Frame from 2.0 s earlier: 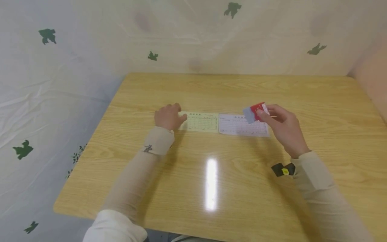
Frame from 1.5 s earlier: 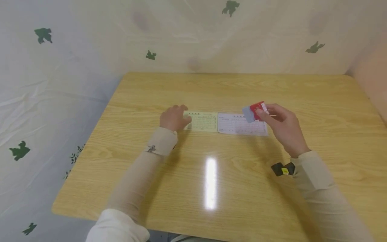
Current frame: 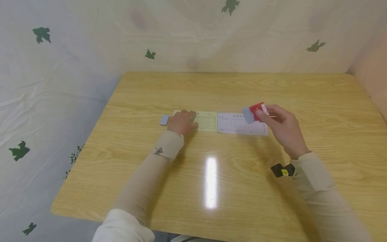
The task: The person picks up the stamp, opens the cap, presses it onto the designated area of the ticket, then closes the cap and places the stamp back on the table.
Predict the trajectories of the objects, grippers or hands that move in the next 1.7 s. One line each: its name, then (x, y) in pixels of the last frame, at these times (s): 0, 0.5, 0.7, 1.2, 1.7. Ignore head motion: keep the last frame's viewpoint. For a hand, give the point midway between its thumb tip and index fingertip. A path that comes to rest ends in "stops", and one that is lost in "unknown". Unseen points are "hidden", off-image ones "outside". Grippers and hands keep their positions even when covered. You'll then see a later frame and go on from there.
right hand: (258, 111) (256, 109) (255, 109) (250, 108) unknown

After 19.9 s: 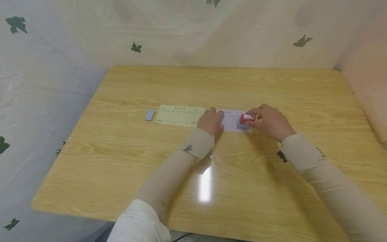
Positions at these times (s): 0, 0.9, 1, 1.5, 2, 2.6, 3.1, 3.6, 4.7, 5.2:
left hand: (223, 121) (223, 121) (223, 121) (223, 121) (223, 121) (223, 121) (223, 121) (223, 121) (221, 119) (214, 116)

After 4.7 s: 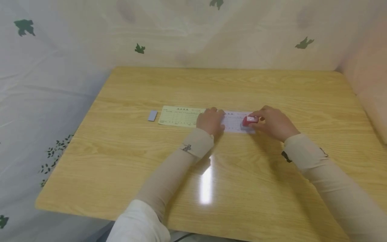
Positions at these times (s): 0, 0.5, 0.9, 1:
left hand: (224, 120) (217, 117) (212, 116) unknown

